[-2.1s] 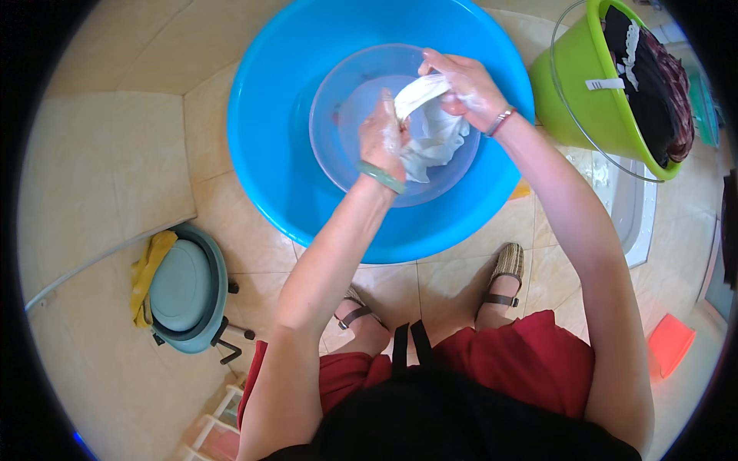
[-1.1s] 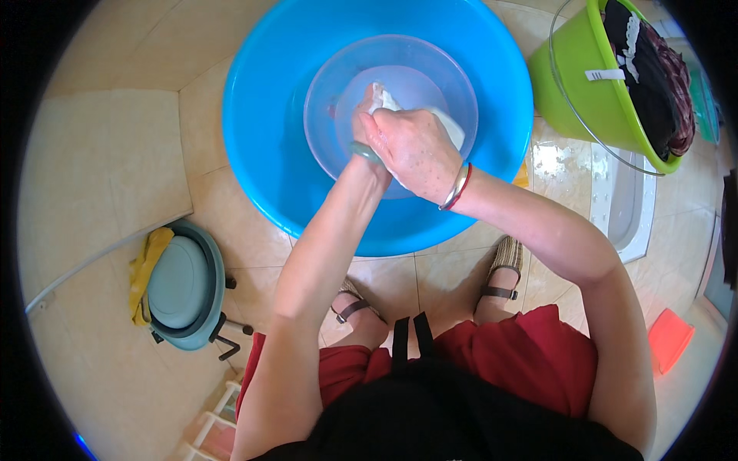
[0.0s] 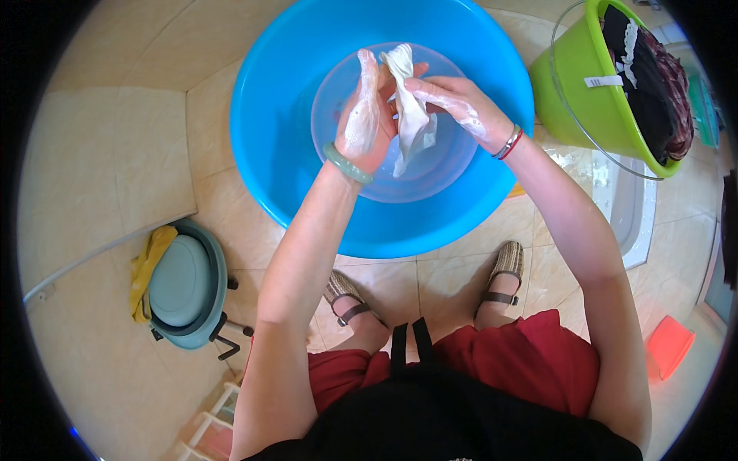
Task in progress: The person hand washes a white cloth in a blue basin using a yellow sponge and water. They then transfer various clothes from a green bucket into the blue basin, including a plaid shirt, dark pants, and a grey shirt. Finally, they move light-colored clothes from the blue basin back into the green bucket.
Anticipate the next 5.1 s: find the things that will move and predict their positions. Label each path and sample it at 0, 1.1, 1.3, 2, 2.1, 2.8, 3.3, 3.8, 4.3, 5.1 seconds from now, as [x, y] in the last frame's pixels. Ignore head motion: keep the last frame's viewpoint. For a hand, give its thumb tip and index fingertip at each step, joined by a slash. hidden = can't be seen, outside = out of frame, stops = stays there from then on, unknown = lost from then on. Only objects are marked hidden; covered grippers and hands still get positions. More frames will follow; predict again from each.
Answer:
white cloth: [411, 106] [436, 96] [446, 94] [431, 95] [431, 97] [413, 99] [421, 101] [419, 100] [422, 99] [448, 117]
left hand: [358, 55]/[413, 58] [376, 79]/[382, 72] [432, 118]/[437, 116] [399, 89]/[396, 87] [394, 89]/[390, 85] [365, 71]/[415, 65] [389, 64]/[405, 76] [370, 65]/[415, 68] [422, 92]/[433, 74] [415, 92]/[458, 83]
right hand: [414, 83]/[407, 101] [473, 48]/[461, 45] [478, 47]/[462, 43] [474, 39]/[469, 49] [474, 38]/[464, 47] [447, 66]/[434, 70] [430, 67]/[432, 68] [431, 85]/[436, 76] [405, 154]/[421, 153] [507, 188]/[503, 174]

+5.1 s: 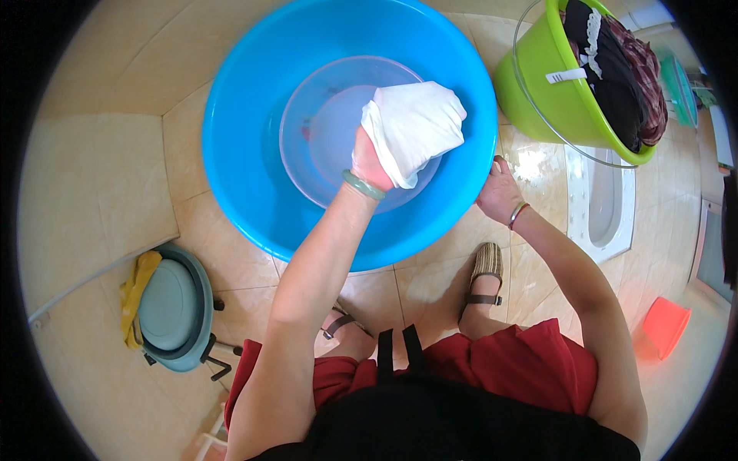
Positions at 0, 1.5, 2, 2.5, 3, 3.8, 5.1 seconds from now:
white cloth: [413, 127] [388, 119] [385, 124] [377, 127] [360, 117] [404, 128] [403, 148]
yellow soap bar: [487, 180] [413, 156] [425, 136] [409, 141] [406, 125] [483, 188] hidden
left hand: [379, 105]/[421, 92] [356, 100]/[396, 84] [360, 102]/[402, 89] [350, 110]/[399, 97] [326, 95]/[382, 77] [364, 95]/[410, 91] [369, 107]/[390, 112]
right hand: [481, 190]/[476, 177] [430, 155]/[419, 122] [444, 130]/[440, 119] [432, 140]/[430, 127] [429, 120]/[424, 107] [487, 192]/[480, 180] [369, 101]/[381, 114]

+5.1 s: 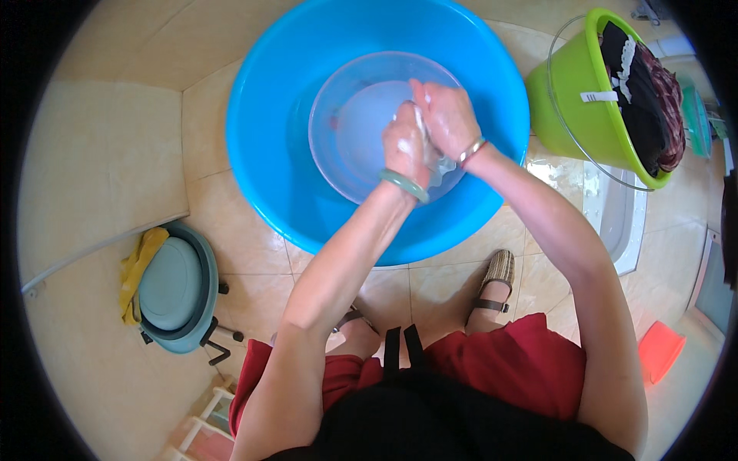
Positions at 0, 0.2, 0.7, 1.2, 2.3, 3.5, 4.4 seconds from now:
white cloth: [430, 148] [421, 159] [417, 160] [383, 142] [422, 169] [428, 151] [395, 126]
left hand: [399, 103]/[419, 111] [392, 103]/[413, 108] [395, 105]/[414, 109] [391, 107]/[413, 109] [383, 111]/[403, 112] [402, 112]/[423, 113] [386, 110]/[409, 107]
right hand: [401, 97]/[411, 111] [394, 105]/[401, 117] [396, 112]/[402, 120] [380, 123]/[389, 130] [385, 114]/[390, 120] [405, 109]/[410, 111] [380, 133]/[386, 135]

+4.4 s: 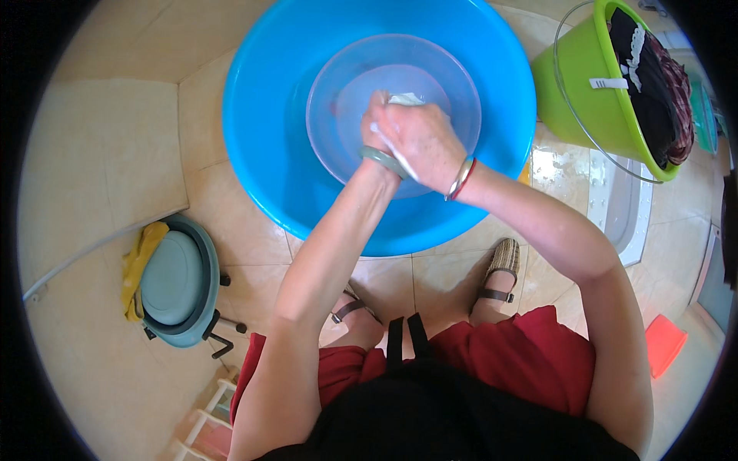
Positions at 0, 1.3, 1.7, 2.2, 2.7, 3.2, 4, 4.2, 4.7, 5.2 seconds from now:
white cloth: [404, 108] [426, 103] [422, 105] [432, 123] [402, 110] [430, 133] [438, 123] [420, 118] [396, 115] [435, 141]
left hand: [395, 92]/[419, 90] [353, 70]/[389, 65] [384, 68]/[407, 73] [404, 81]/[425, 88] [384, 92]/[408, 91] [404, 96]/[421, 93] [408, 97]/[423, 92] [370, 81]/[391, 87] [386, 93]/[406, 95] [402, 103]/[421, 101]
right hand: [388, 114]/[395, 118] [465, 59]/[441, 60] [453, 79]/[434, 90] [405, 80]/[413, 91] [379, 121]/[389, 124] [410, 87]/[412, 90] [428, 74]/[423, 80] [430, 87]/[417, 92] [384, 108]/[394, 114] [411, 92]/[415, 95]

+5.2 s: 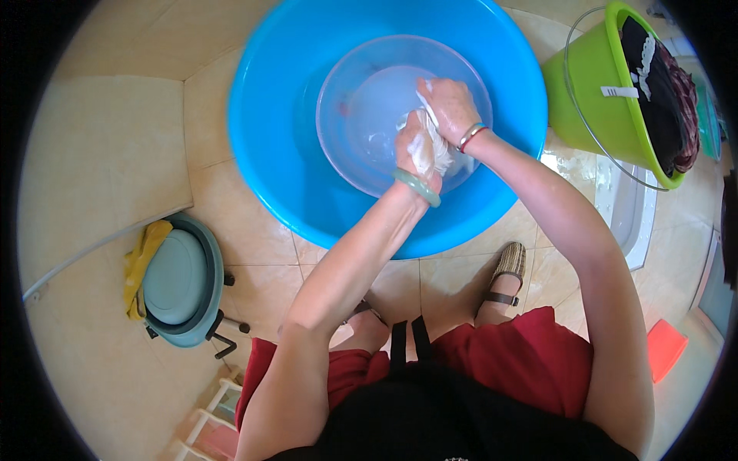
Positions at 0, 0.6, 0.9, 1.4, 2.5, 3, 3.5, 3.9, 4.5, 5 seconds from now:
white cloth: [441, 145] [403, 111] [405, 122] [400, 117] [431, 108] [451, 131] [442, 117] [434, 105] [421, 123] [408, 122]
left hand: [408, 106]/[427, 105] [383, 100]/[409, 97] [393, 101]/[420, 98] [389, 100]/[418, 99] [359, 78]/[394, 76] [414, 87]/[434, 90] [389, 85]/[415, 86] [349, 67]/[393, 64] [395, 100]/[418, 105] [381, 111]/[357, 91]
right hand: [416, 95]/[420, 98] [382, 131]/[386, 127] [397, 121]/[400, 119] [396, 121]/[399, 117] [472, 69]/[450, 68] [424, 70]/[433, 90] [461, 68]/[450, 66] [481, 73]/[473, 69] [391, 123]/[394, 124] [423, 100]/[419, 70]

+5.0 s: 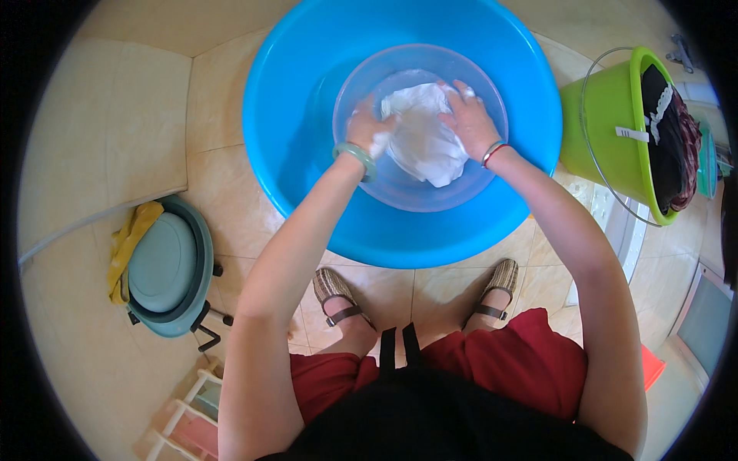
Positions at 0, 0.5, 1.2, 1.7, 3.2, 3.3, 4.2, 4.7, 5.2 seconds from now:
white cloth: [423, 134] [427, 145] [428, 144] [423, 145] [432, 120] [440, 121] [428, 129] [416, 148] [411, 169]
left hand: [399, 119]/[376, 95] [404, 140]/[405, 113] [413, 111]/[425, 114] [396, 108]/[409, 115] [412, 100]/[415, 109] [421, 107]/[419, 115] [393, 66]/[400, 85] [384, 113]/[402, 109] [405, 114]/[418, 113]
right hand: [441, 114]/[442, 84] [418, 123]/[416, 110] [374, 159]/[382, 154] [423, 104]/[421, 106] [467, 92]/[451, 81] [470, 91]/[452, 78] [468, 89]/[455, 85] [368, 126]/[375, 128] [402, 108]/[405, 116]

